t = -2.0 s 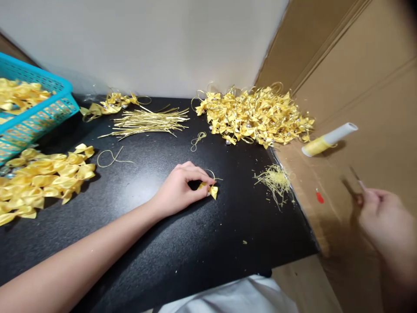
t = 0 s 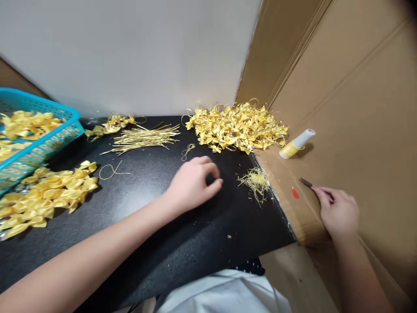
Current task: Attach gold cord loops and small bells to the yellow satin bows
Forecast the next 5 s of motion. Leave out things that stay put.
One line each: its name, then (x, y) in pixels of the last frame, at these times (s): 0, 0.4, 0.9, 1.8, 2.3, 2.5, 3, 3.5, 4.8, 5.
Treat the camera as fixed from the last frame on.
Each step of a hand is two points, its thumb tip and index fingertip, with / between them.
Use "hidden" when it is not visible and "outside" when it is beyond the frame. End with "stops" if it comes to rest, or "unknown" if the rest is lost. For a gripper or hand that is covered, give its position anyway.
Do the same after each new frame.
yellow satin bow with gold loop and bell: (201, 194) (201, 195) (197, 179) (204, 185) stops
left hand: (222, 184)/(218, 184) (203, 186)/(192, 200) (193, 177)/(190, 188) (193, 190)/(192, 195) (201, 188)/(194, 200) (200, 187)/(193, 200) (201, 193)/(196, 201) (202, 191)/(194, 202) (202, 186)/(195, 200) (202, 185)/(194, 200)
right hand: (316, 189)/(314, 193) (286, 181)/(287, 179) (205, 190)/(209, 189) (210, 185)/(210, 194) (211, 185)/(213, 195) (211, 188)/(211, 193) (211, 186)/(209, 193) (212, 188)/(216, 196) (207, 185)/(215, 195) (208, 184)/(215, 193)

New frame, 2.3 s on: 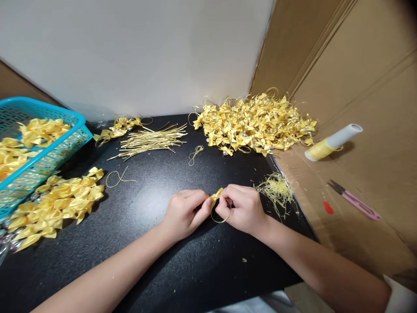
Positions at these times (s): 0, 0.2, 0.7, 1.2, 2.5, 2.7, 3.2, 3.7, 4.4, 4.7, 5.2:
yellow satin bow with gold loop and bell: (216, 196) (215, 195) (216, 196) (217, 199) (215, 200) (215, 199) (213, 192) (212, 192) (217, 184) hidden hidden
long thin yellow thread: (195, 154) (195, 154) (195, 154) (195, 154) (195, 154) (195, 154) (195, 154) (195, 154) (195, 154) (195, 154) (192, 164)
left hand: (210, 200)/(203, 214) (209, 199)/(201, 214) (211, 205)/(205, 213) (211, 203)/(203, 217) (211, 198)/(203, 214) (211, 198)/(203, 214) (206, 187)/(205, 204) (203, 187)/(202, 203) (215, 197)/(217, 203) (217, 202)/(217, 208) (216, 208)/(217, 212)
right hand: (222, 197)/(224, 210) (222, 201)/(222, 207) (222, 199)/(219, 206) (224, 200)/(228, 211) (217, 198)/(227, 209) (218, 198)/(227, 208) (220, 187)/(223, 190) (216, 189)/(221, 197) (221, 181)/(226, 190) (255, 129)/(245, 138) (192, 168)/(191, 162)

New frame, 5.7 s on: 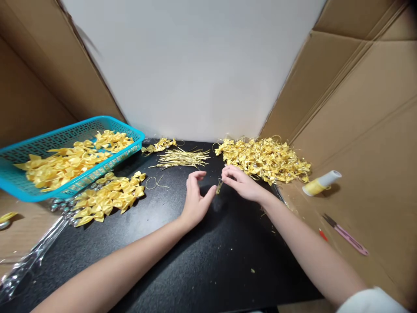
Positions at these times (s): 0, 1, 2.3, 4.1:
long thin yellow thread: (220, 184) (225, 199) (230, 193) (222, 197)
left hand: (216, 189)/(212, 180) (218, 198)/(214, 207) (214, 187)/(208, 194) (195, 171)/(188, 153)
right hand: (219, 179)/(222, 186) (235, 195)/(235, 201) (247, 183)/(254, 194) (251, 175)/(261, 185)

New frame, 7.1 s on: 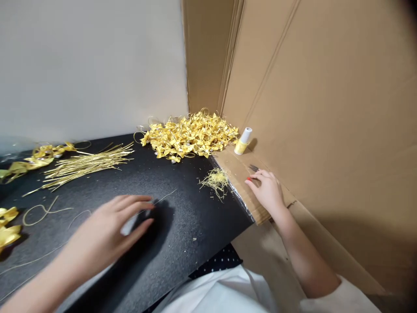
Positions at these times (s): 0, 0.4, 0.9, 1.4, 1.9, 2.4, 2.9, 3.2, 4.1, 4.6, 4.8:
long thin yellow thread: (72, 228) (72, 228) (72, 228) (72, 228) (72, 228) (72, 228) (72, 228) (72, 228) (72, 228) (54, 237) (40, 235)
red needle threader: (249, 179) (258, 175) (254, 176) (216, 180) (156, 187) (158, 187) (158, 187) (156, 189) (170, 174) (175, 173) (175, 173)
left hand: (161, 219)/(165, 210) (242, 175)/(239, 173) (222, 176)/(222, 178) (162, 206)/(168, 211) (165, 207)/(169, 214) (165, 207)/(169, 212) (165, 207)/(169, 211) (165, 206)/(169, 211) (168, 201)/(165, 194) (167, 195)/(165, 200) (172, 219)/(170, 218)
right hand: (248, 181)/(250, 181) (260, 177)/(255, 179) (251, 177)/(250, 177) (155, 189)/(165, 194) (160, 194)/(168, 198) (160, 193)/(167, 197) (160, 193)/(168, 197) (158, 195)/(166, 199) (178, 176)/(179, 178) (180, 173)/(183, 175) (180, 174)/(183, 175)

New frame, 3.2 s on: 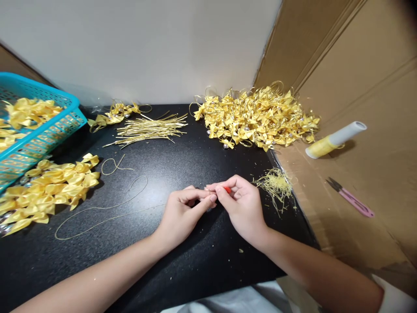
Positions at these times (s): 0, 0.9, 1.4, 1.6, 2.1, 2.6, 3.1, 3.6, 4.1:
long thin yellow thread: (119, 207) (119, 207) (120, 208) (114, 210) (171, 208) (155, 207) (138, 212) (175, 213) (127, 216)
red needle threader: (227, 190) (239, 169) (243, 168) (244, 168) (241, 171) (241, 169) (240, 171) (211, 202) (213, 190)
left hand: (216, 198)/(217, 204) (215, 191)/(213, 180) (215, 183)/(211, 187) (222, 217)/(218, 214) (137, 202)/(127, 199) (161, 185)/(157, 190) (152, 171)/(146, 178) (188, 188)/(179, 197) (201, 197)/(199, 200)
right hand: (214, 187)/(220, 193) (239, 169)/(239, 172) (242, 166)/(243, 168) (242, 167)/(243, 169) (239, 169)/(242, 168) (238, 168)/(241, 168) (238, 169)/(240, 168) (210, 200)/(209, 203) (214, 187)/(212, 190)

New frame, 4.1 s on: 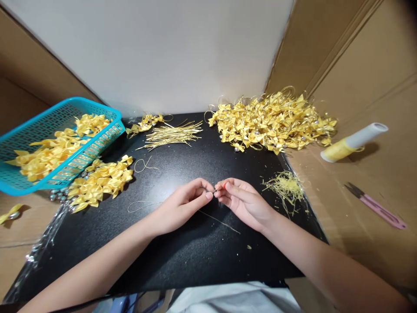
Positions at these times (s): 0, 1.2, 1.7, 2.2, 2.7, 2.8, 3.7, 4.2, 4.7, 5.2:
long thin yellow thread: (153, 204) (162, 183) stops
red needle threader: (223, 186) (240, 174) (232, 183) stops
left hand: (212, 192)/(211, 196) (211, 188)/(208, 196) (210, 190)/(206, 188) (210, 191)/(206, 191) (208, 190)/(204, 191) (208, 189)/(204, 191) (209, 190)/(205, 191) (210, 189)/(205, 191) (210, 190)/(206, 191) (214, 193)/(210, 194)
right hand: (224, 183)/(222, 187) (237, 174)/(238, 177) (227, 182)/(228, 185) stops

